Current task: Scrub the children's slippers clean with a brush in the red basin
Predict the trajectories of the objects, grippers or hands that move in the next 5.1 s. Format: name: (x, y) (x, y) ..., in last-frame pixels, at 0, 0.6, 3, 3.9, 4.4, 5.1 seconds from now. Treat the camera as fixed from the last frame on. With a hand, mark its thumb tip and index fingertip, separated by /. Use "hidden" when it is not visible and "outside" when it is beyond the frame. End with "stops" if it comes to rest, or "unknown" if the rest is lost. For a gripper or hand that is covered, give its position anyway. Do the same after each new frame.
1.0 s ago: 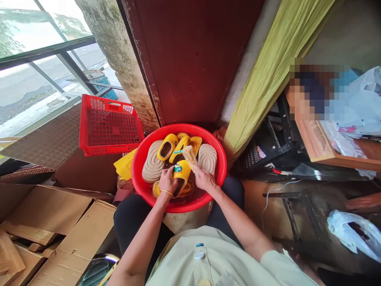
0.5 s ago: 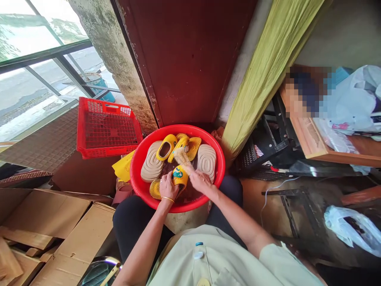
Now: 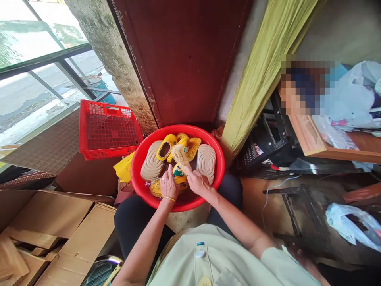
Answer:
scrub brush with pale bristles: (181, 157) (190, 159) (187, 173) (178, 176) (168, 181) (178, 169)
yellow child's slipper with green cartoon: (179, 175) (176, 174) (172, 176) (167, 176) (165, 172) (173, 178)
left hand: (174, 185)/(168, 168) (172, 182)/(166, 167) (158, 173)/(166, 174) (163, 179)/(161, 176) (167, 182)/(164, 174) (175, 184)/(172, 179)
right hand: (191, 177)/(187, 166) (196, 176)/(193, 166) (193, 186)/(190, 177) (186, 194)/(182, 183) (180, 198)/(174, 185) (190, 187)/(184, 175)

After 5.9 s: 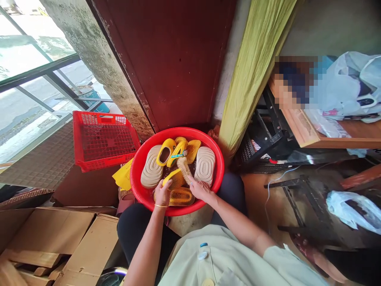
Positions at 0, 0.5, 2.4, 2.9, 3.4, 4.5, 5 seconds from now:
scrub brush with pale bristles: (185, 169) (191, 159) (172, 185) (183, 164) (169, 166) (179, 188) (167, 174)
yellow child's slipper with green cartoon: (173, 178) (173, 177) (184, 166) stops
yellow child's shoe with blue insole: (178, 196) (178, 196) (172, 196) (173, 177) (173, 186) hidden (168, 186)
left hand: (172, 182)/(169, 182) (156, 181)/(159, 177) (166, 183)/(161, 180) (159, 176)/(164, 176) (166, 173)/(170, 173) unknown
right hand: (191, 188)/(187, 177) (193, 178)/(194, 165) (186, 206)/(179, 183) (184, 189)/(189, 168) (180, 178)/(178, 168) (198, 194)/(190, 186) (177, 193)/(173, 181)

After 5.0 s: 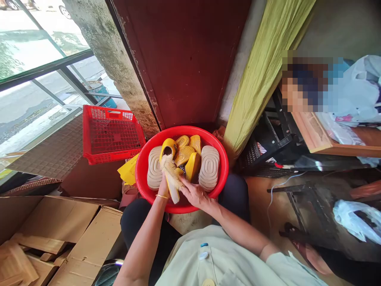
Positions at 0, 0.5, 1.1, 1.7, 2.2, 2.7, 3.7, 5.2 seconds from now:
scrub brush with pale bristles: (171, 171) (171, 169) (187, 157) (179, 185) (184, 184) (218, 158) (220, 156) (197, 160)
yellow child's shoe with blue insole: (173, 183) (171, 180) (168, 178) (166, 173) (163, 169) (169, 162) (182, 149) (182, 149)
beige clog with ridged sole: (209, 167) (209, 167) (209, 167) (209, 167) (209, 167) (209, 167) (208, 163) (188, 172)
right hand: (180, 190)/(177, 177) (186, 184)/(184, 170) (191, 170)/(192, 160) (196, 197)/(187, 187) (200, 194)/(190, 186) (218, 169)/(218, 161) (219, 167)/(217, 159) (206, 176)/(202, 165)

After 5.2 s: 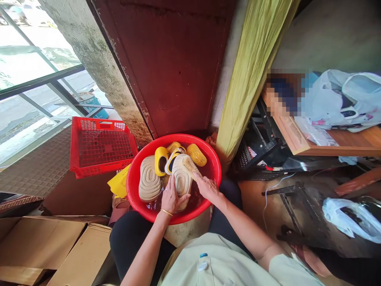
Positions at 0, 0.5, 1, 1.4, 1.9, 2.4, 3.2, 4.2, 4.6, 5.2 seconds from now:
scrub brush with pale bristles: (191, 168) (182, 187) (182, 184) (198, 170) (175, 179) (160, 206) (195, 166) (196, 159) (173, 161) (174, 151)
beige clog with ridged sole: (182, 180) (190, 181) (185, 186) (184, 190) (185, 182) (180, 179) (184, 186) (175, 177) (170, 181) (173, 185)
left hand: (187, 193)/(172, 176) (185, 195)/(181, 186) (171, 189)/(170, 181) (177, 194)/(174, 183) (161, 185)/(166, 181) (162, 183)/(172, 190) (182, 194)/(177, 182) (168, 185)/(170, 178) (162, 180)/(168, 175) (163, 186)/(167, 182)
right hand: (200, 183)/(195, 172) (199, 196)/(189, 187) (197, 197)/(189, 186) (206, 188)/(200, 176) (191, 196)/(183, 185) (187, 208)/(176, 199) (199, 180)/(196, 171) (188, 178)/(193, 164) (177, 186)/(175, 168) (188, 168)/(184, 160)

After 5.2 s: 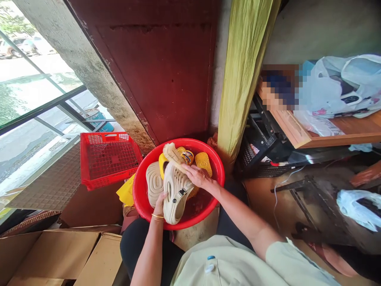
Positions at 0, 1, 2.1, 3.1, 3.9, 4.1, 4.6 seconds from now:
scrub brush with pale bristles: (174, 157) hidden (213, 161) (205, 165) (200, 166) (172, 185) (178, 180)
beige clog with ridged sole: (176, 191) (175, 189) (194, 166) (196, 170) stops
beige clog with ridged sole: (154, 184) (154, 184) (154, 184) (164, 182) (166, 182) (174, 187) (168, 190)
left hand: (167, 193)/(171, 188) (166, 191)/(173, 187) (187, 165)/(192, 166) (166, 182)/(163, 183) (165, 186)/(161, 178) (174, 192)/(170, 184) (168, 195)/(163, 184)
right hand: (190, 173)/(185, 165) (181, 188)/(179, 187) (213, 178)/(213, 169) (209, 181)/(207, 172) (203, 183)/(200, 174) (189, 194)/(181, 186) (186, 196)/(181, 188)

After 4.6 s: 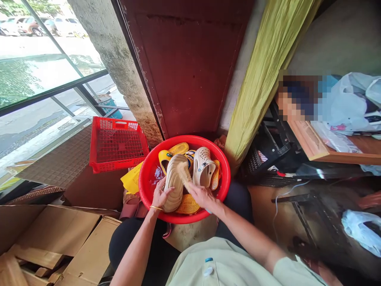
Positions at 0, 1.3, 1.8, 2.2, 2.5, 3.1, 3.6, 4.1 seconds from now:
scrub brush with pale bristles: (185, 175) hidden (176, 192) (181, 184) (190, 181) (182, 190) (185, 182) (190, 178)
beige clog with ridged sole: (174, 183) (168, 178) (168, 176) (167, 175) (170, 176) (169, 173) (157, 175) hidden
left hand: (174, 187)/(169, 176) (169, 179)/(165, 177) unknown
right hand: (191, 191)/(187, 182) (194, 197)/(190, 197) (195, 203)/(187, 194) (197, 196)/(189, 189) (204, 195)/(197, 187) (197, 203)/(189, 195) (201, 191)/(193, 187) (201, 194)/(195, 185)

